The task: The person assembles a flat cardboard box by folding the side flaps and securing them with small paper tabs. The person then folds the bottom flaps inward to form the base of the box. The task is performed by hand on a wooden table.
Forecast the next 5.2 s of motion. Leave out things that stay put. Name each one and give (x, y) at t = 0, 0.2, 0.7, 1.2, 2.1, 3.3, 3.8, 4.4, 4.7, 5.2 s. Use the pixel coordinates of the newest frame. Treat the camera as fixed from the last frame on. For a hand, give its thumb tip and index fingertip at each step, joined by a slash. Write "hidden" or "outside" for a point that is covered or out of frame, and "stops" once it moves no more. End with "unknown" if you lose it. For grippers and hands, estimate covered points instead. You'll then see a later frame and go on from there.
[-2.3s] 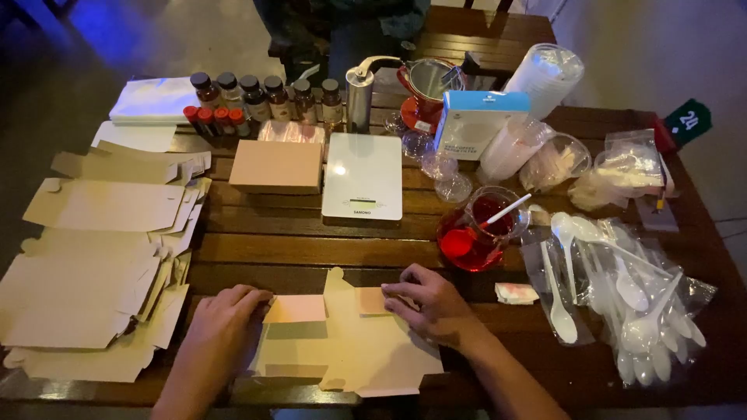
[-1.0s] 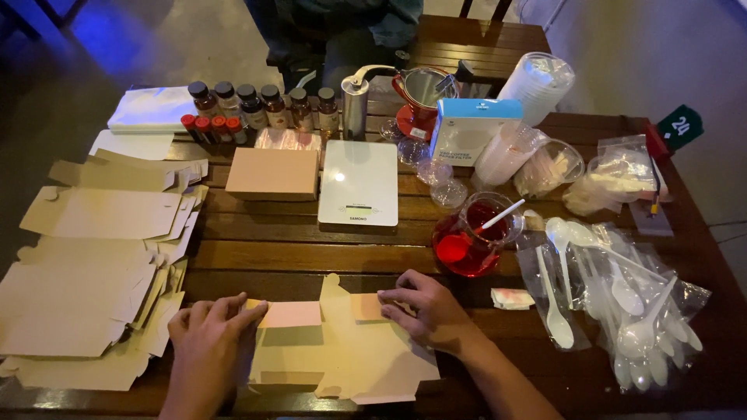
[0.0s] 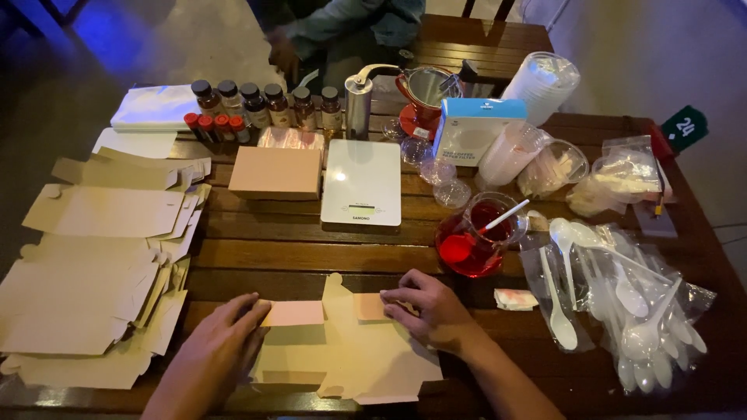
die-cut cardboard box blank: (344, 341) (344, 340) (342, 339) (341, 340) (341, 341) (343, 338) (355, 308) (346, 340) (364, 333) (366, 315)
left hand: (265, 335)/(267, 302) (260, 333)/(265, 300) (234, 342)/(269, 303) (246, 326)/(267, 302) (248, 333)/(264, 299) (244, 308)/(236, 284) (269, 326)/(255, 300) (261, 279)/(264, 266) (321, 255)/(303, 223) (326, 241)/(321, 210)
right hand: (385, 310)/(381, 294) (384, 308)/(381, 292) (386, 309)/(382, 292) (386, 309)/(381, 292) (386, 309)/(382, 293) (399, 290)/(395, 289) (415, 269)/(418, 264) (405, 340)/(408, 327) (397, 301)/(399, 283) (374, 258)/(404, 206)

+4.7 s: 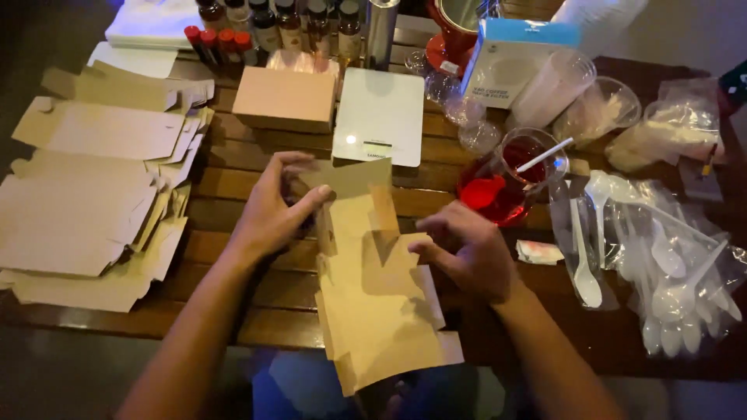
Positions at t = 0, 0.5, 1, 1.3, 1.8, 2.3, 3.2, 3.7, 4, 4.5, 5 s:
die-cut cardboard box blank: (371, 278) (375, 259) (378, 264) (377, 264) (377, 264) (371, 246) (345, 165) (359, 256) (343, 262) (353, 237) (355, 233)
left hand: (328, 192)/(310, 157) (335, 178)/(330, 144) (344, 178)/(340, 161) (329, 175)/(326, 147) (321, 176)/(329, 146) (312, 183)/(325, 164) (145, 138)/(227, 96) (300, 178)/(343, 151) (315, 196)/(333, 160) (324, 185)/(326, 132) (297, 159)/(315, 135)
right hand: (410, 245)/(413, 228) (388, 197)/(424, 141) (392, 206)/(410, 155) (431, 202)/(416, 151) (426, 205)/(424, 148) (413, 192)/(432, 138) (448, 173)/(472, 181) (431, 201)/(415, 182) (415, 199)/(404, 176) (419, 186)/(436, 150) (420, 189)/(446, 131)

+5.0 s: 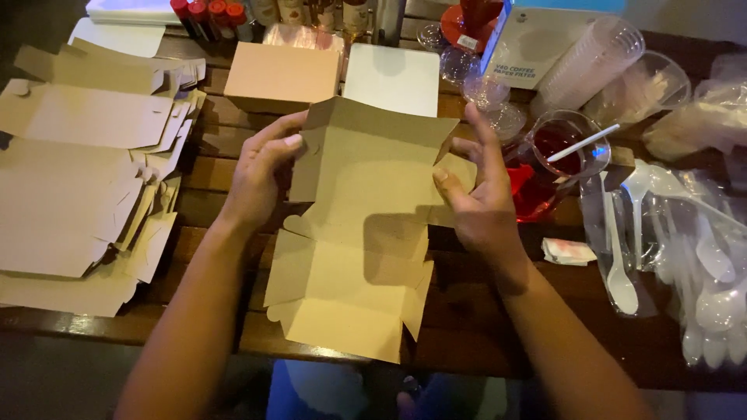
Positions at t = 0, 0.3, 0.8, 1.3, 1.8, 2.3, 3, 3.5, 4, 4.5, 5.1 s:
die-cut cardboard box blank: (362, 228) (362, 232) (363, 239) (357, 252) (348, 267) (346, 281) stops
left hand: (296, 141)/(317, 115) (322, 160)/(318, 116) (326, 164)/(323, 126) (327, 172)/(325, 155) (387, 186)/(398, 165) (376, 182)/(403, 164) (391, 188)/(389, 186) (388, 190)/(391, 187) (392, 187)/(399, 186) (387, 185)/(391, 179) (387, 185)/(391, 183)
right hand: (437, 177)/(470, 110) (436, 177)/(457, 110) (431, 184)/(455, 113) (422, 175)/(417, 151) (406, 184)/(417, 151) (413, 192)/(419, 161) (414, 189)/(423, 158) (414, 191)/(420, 159) (405, 191)/(414, 159) (400, 190)/(409, 162) (399, 192)/(407, 165)

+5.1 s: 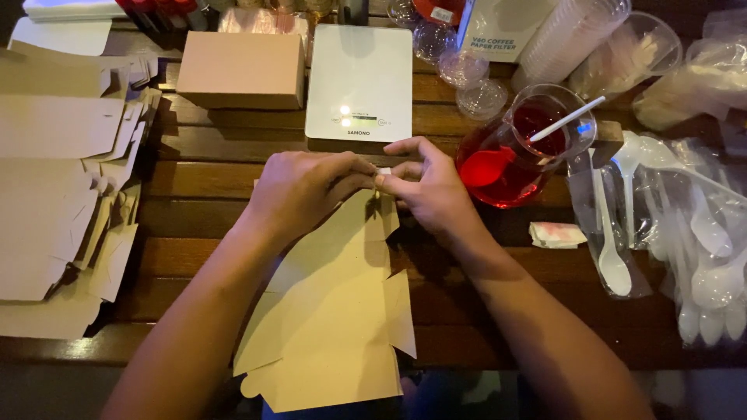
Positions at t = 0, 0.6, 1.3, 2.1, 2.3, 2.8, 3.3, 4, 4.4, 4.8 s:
left hand: (361, 177)/(365, 175) (364, 186)/(370, 168) (373, 191)/(379, 169) (366, 178)/(370, 173) (369, 181)/(370, 167) (372, 182)/(374, 156) (371, 178)/(370, 167) (368, 170)/(368, 172) (368, 176)/(366, 173) (368, 177)/(364, 173)
right hand: (377, 183)/(385, 153) (383, 175)/(393, 158) (386, 172)/(396, 153) (384, 172)/(390, 152) (381, 173)/(385, 158) (384, 174)/(385, 155) (388, 170)/(385, 160) (381, 174)/(381, 164) stops

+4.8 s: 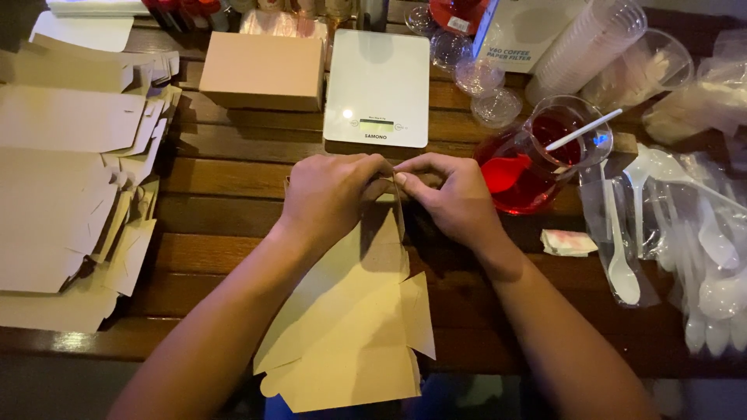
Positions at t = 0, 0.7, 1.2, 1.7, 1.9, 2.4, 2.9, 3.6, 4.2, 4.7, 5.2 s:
left hand: (383, 181)/(380, 177) (384, 186)/(380, 176) (384, 184)/(380, 176) (297, 133)/(284, 139) (295, 181)/(282, 161) (318, 190)/(320, 145) (304, 182)/(306, 125) (299, 181)/(289, 119) (303, 183)/(295, 125) (304, 182)/(299, 121) (311, 180)/(301, 123)
right hand: (393, 181)/(392, 170) (394, 179)/(393, 167) (394, 178)/(392, 167) (411, 162)/(411, 157) (409, 162)/(411, 157) (417, 158)/(417, 153) (338, 178)/(328, 152) (329, 180)/(313, 174) (328, 184)/(311, 171) (330, 188)/(317, 167) (328, 182)/(317, 164)

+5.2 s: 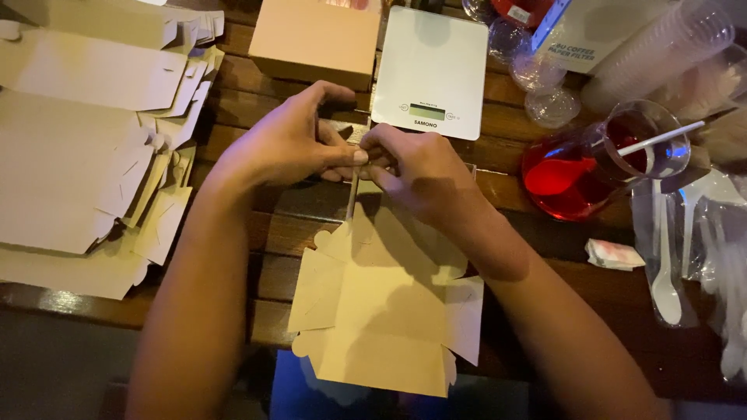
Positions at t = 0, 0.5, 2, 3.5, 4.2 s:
die-cut cardboard box blank: (393, 271) (392, 270) (401, 261) stops
left hand: (361, 163)/(352, 102) (370, 164)/(363, 133) (366, 156)/(361, 89) (361, 158)/(371, 111) (363, 152)/(370, 116)
right hand: (373, 168)/(364, 147) (374, 168)/(359, 127) (472, 171)/(473, 139) (475, 167)/(473, 142) (470, 163)/(470, 143)

